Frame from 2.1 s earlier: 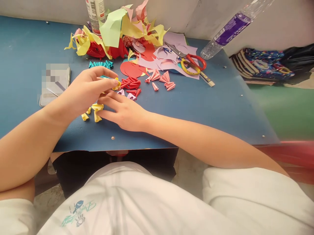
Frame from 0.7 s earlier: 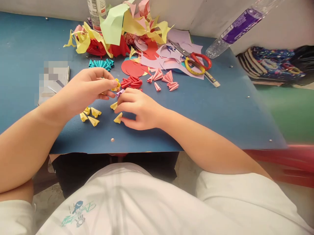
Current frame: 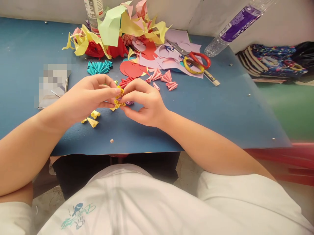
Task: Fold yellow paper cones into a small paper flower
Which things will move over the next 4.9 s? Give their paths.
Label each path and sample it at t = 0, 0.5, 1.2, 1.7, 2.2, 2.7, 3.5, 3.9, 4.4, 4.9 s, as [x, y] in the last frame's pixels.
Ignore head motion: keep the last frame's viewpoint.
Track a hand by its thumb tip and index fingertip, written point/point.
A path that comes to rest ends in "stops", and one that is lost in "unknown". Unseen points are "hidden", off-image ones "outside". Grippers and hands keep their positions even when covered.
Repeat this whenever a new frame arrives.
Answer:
yellow paper cone flower: [119, 93] [120, 100] [123, 105] [122, 98] [122, 99] [122, 106] [123, 102] [123, 100] [123, 100] [124, 97]
left hand: [124, 93]/[116, 93] [127, 95]/[123, 97] [128, 101]/[122, 101] [125, 95]/[121, 93] [125, 105]/[121, 104] [121, 105]/[118, 108] [121, 99]/[120, 102] [122, 95]/[122, 99] [124, 97]/[123, 99] [130, 100]/[126, 94]
right hand: [123, 104]/[120, 105] [125, 104]/[123, 101] [129, 100]/[123, 103] [127, 97]/[127, 98] [122, 101]/[123, 98] [126, 104]/[124, 104] [127, 98]/[123, 97] [126, 97]/[123, 93] [130, 97]/[120, 94] [132, 93]/[126, 94]

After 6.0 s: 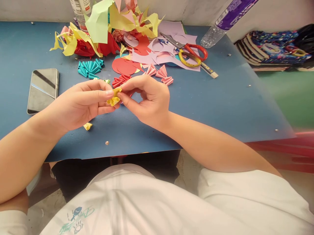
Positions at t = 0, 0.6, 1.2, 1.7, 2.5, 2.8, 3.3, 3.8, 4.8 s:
yellow paper cone flower: [114, 97] [113, 103] [111, 101] [110, 93] [113, 89] [116, 90] [115, 94] [114, 100] [113, 103]
left hand: [117, 94]/[112, 95] [116, 97]/[112, 98] [114, 94]/[115, 95] [114, 95]/[119, 85] [111, 89]/[115, 85] [115, 92]/[120, 87] [117, 96]/[122, 90] [117, 100]/[116, 105] [113, 108]/[115, 108]
right hand: [121, 95]/[122, 94] [118, 100]/[118, 103] [116, 102]/[115, 101] [115, 101]/[116, 99] [119, 94]/[115, 93] [118, 96]/[119, 90] [115, 99]/[117, 98] [117, 106]/[115, 104] [115, 105]/[116, 92]

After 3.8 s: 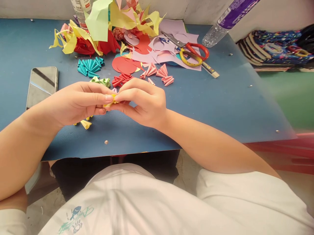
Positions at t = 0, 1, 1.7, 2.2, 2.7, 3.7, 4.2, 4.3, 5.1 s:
yellow paper cone flower: [113, 99] [112, 102] [111, 101] [111, 101] [111, 102] [112, 106] stops
left hand: [116, 99]/[115, 104] [112, 107]/[114, 107] [111, 103]/[110, 109] [110, 101]/[111, 110] [109, 103]/[107, 111] [113, 101]/[109, 108] [112, 100]/[109, 104] [111, 98]/[108, 104] [110, 97]/[107, 106]
right hand: [116, 105]/[114, 102] [114, 104]/[115, 91] [112, 102]/[114, 93] [117, 106]/[109, 106] [116, 102]/[110, 104] [116, 104]/[113, 99] [117, 102]/[111, 98] [116, 101]/[113, 101] [115, 101]/[113, 103]

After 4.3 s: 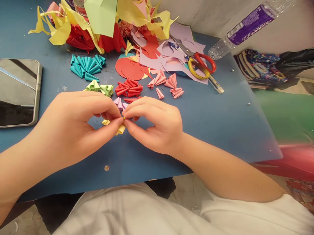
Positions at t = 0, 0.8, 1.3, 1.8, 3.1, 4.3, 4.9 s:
yellow paper cone flower: [121, 127] [121, 131] [122, 134] [127, 127] [130, 127] [126, 121] [125, 122]
left hand: [122, 119]/[116, 125] [122, 119]/[113, 128] [125, 120]/[119, 130] [133, 121]/[130, 119] [138, 126]/[128, 122] [134, 131]/[129, 120] [131, 130]/[127, 121]
right hand: [127, 121]/[124, 122] [127, 122]/[124, 126] [127, 124]/[124, 131] [132, 120]/[134, 122] [132, 119]/[133, 119] [132, 120]/[133, 121] [130, 124]/[132, 129]

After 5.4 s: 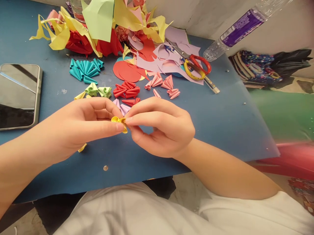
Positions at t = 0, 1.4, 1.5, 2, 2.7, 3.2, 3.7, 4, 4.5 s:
yellow paper cone flower: [120, 123] [105, 98] [106, 101] [111, 104] [114, 123] [116, 125] [117, 123] [119, 118] [120, 117]
yellow paper cone: hidden hidden [104, 128] [108, 135] [122, 114] [122, 119] [124, 110] hidden hidden
left hand: [124, 131]/[124, 124] [111, 104]/[99, 101] [113, 101]/[101, 104] [117, 99]/[104, 105] [124, 117]/[118, 118] [127, 120]/[119, 120] [124, 120]/[114, 119] [124, 120]/[113, 120] [121, 126]/[114, 119]
right hand: [130, 124]/[127, 130] [106, 132]/[103, 133] [111, 131]/[102, 130] [112, 132]/[103, 130] [119, 124]/[119, 125] [119, 120]/[121, 123] [121, 118]/[120, 123] [121, 119]/[122, 123] [123, 119]/[125, 127]

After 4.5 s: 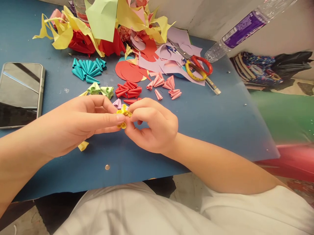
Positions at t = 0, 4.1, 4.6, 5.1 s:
yellow paper cone flower: [123, 116] [112, 126] stops
smartphone: [20, 95] hidden [58, 110] [61, 109]
right hand: [126, 119]/[128, 126] [120, 121]/[119, 122] stops

